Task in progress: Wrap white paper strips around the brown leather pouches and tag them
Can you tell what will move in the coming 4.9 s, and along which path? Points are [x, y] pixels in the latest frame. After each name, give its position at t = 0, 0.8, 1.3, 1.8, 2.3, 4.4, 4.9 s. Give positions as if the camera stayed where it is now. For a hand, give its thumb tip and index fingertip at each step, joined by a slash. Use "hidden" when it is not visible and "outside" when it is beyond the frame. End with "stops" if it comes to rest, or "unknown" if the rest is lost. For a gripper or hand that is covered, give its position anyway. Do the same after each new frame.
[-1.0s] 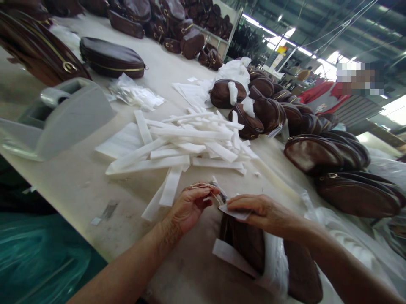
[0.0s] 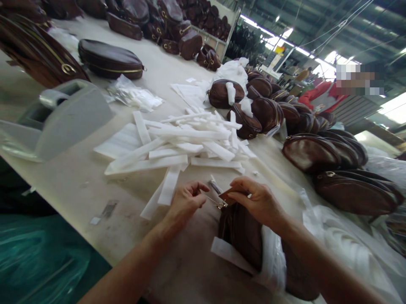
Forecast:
brown leather zip pouch: [358, 193] [358, 193] [358, 193] [358, 193] [358, 193] [388, 196] [366, 190]
brown hang tag with string: [233, 193] [222, 192] [219, 193] [211, 195] [214, 200] hidden hidden
left hand: [205, 198]/[208, 192] [218, 192]/[211, 173] [223, 195]/[215, 174] [219, 193]/[214, 182] [215, 193]/[207, 182] unknown
right hand: [230, 193]/[230, 192] [229, 195]/[222, 191] [221, 195]/[211, 182] [214, 198]/[208, 184] [231, 196]/[226, 196] outside [374, 191]/[377, 191]

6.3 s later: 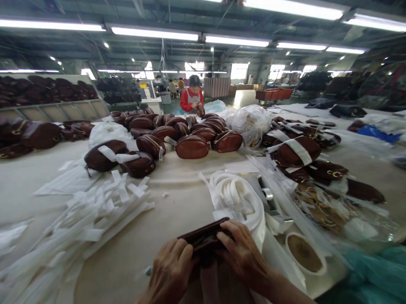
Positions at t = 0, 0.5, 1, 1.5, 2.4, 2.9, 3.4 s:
brown leather zip pouch: [206, 253] [201, 237] [158, 257] [139, 254] [146, 251] [157, 231] [168, 225]
narrow white paper strip: hidden hidden hidden hidden [172, 214] [171, 238] [179, 230]
left hand: [194, 249]/[193, 256] [193, 246]/[191, 249] [177, 250]/[178, 234] [174, 235]/[174, 233] [167, 258]/[174, 249] [170, 258]/[173, 250] [172, 246]/[176, 235]
right hand: [222, 248]/[218, 238] [206, 243]/[207, 238] [192, 240]/[188, 232] [127, 219]/[131, 223] [198, 207]/[196, 205] [208, 226]/[197, 225] [209, 223]/[198, 225]

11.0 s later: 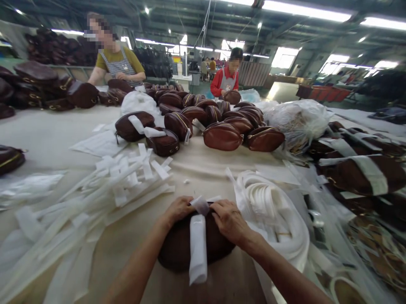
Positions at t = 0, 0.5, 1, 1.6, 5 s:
left hand: [198, 207]/[194, 212] [196, 208]/[191, 212] [192, 201]/[191, 210] [191, 220]/[196, 225] unknown
right hand: [214, 212]/[208, 210] [209, 254]/[191, 241] [207, 255]/[196, 250] [207, 259]/[198, 252] unknown

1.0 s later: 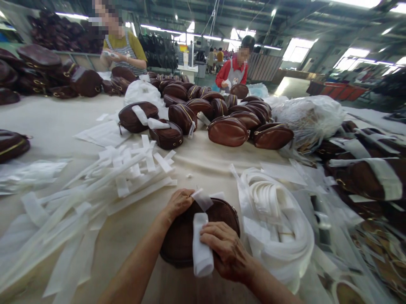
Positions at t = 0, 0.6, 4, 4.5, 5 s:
brown leather zip pouch: [200, 232] [199, 229] hidden [210, 234] [204, 228]
wide white paper strip: hidden hidden hidden outside [225, 248]
left hand: [195, 195]/[194, 204] [193, 214]/[198, 219] unknown

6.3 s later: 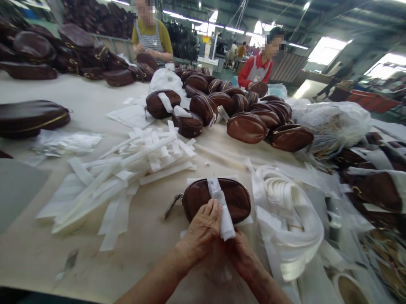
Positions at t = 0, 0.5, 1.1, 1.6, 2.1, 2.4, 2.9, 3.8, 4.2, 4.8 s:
wide white paper strip: [222, 228] [221, 230] [229, 224] [230, 225] [230, 220] [227, 219] [231, 221] [225, 220] stops
left hand: [215, 226]/[221, 207] [220, 226]/[222, 204] [206, 218]/[222, 206] [207, 216]/[218, 207] [202, 209]/[220, 200] [207, 217]/[220, 202] [212, 216]/[224, 205] [215, 219]/[220, 213] [212, 218]/[220, 212] [214, 221]/[224, 217]
right hand: [222, 231]/[225, 227] [221, 237]/[227, 231] [222, 233]/[226, 228] [221, 231]/[224, 227] [218, 220]/[224, 221] [219, 212]/[219, 216] [229, 232]/[228, 228] [227, 235]/[217, 228] [225, 212]/[219, 201] [220, 202]/[216, 196]

